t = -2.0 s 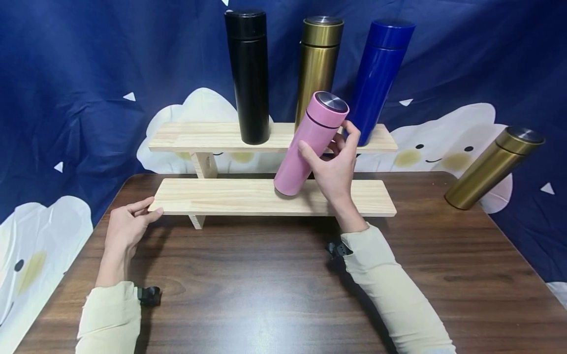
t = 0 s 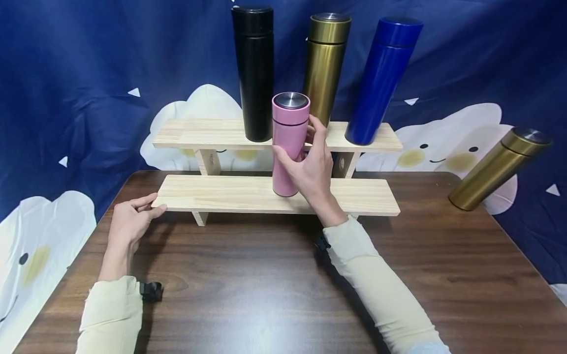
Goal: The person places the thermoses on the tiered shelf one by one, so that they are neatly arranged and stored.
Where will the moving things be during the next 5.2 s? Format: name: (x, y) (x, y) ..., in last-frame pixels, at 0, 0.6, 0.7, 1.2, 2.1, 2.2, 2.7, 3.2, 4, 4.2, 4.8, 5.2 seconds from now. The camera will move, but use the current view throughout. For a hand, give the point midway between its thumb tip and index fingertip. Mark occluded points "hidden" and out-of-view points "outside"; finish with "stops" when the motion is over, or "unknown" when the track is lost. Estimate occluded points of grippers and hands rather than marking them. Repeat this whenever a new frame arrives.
right hand: (299, 132) (297, 134) (298, 135) (343, 138) (401, 141) (405, 141) (427, 142) (449, 146) (476, 155) (483, 157) (504, 161) (507, 169)

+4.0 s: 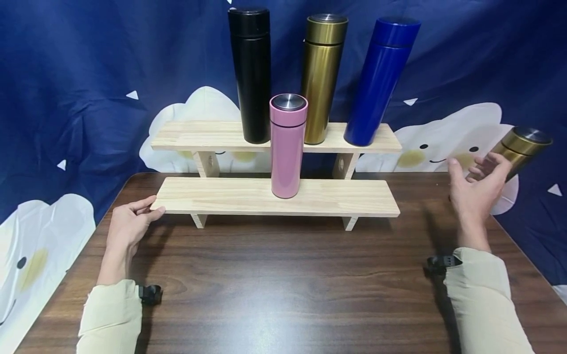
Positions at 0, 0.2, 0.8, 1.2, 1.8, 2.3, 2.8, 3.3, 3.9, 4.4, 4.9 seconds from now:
gold thermos: (501, 165) (501, 165) (501, 165) (501, 165) (501, 165) (498, 169) (499, 168) (499, 166) (488, 161) (489, 153) (486, 154)
right hand: (476, 155) (483, 157) (504, 162) (508, 169) (498, 173) (494, 175) (496, 174) (494, 172) (482, 167) (482, 161) (480, 162)

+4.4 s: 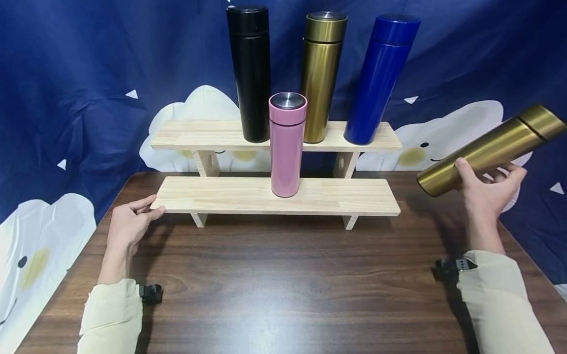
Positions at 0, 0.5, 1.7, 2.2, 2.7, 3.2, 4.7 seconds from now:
gold thermos: (490, 151) (487, 152) (477, 148) (464, 146) (462, 143) (457, 140) (406, 140)
right hand: (483, 159) (481, 161) (475, 159) (463, 157) (461, 155) (457, 153) (407, 151)

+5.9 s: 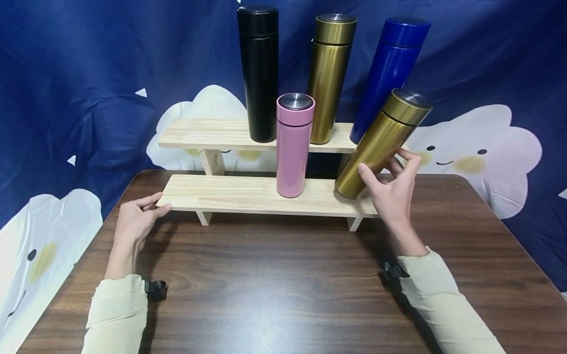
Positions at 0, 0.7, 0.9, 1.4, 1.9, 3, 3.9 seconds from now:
gold thermos: (381, 144) (366, 144) (362, 145) (357, 146) (351, 147) stops
right hand: (383, 156) (370, 156) (366, 157) (361, 157) (357, 158) stops

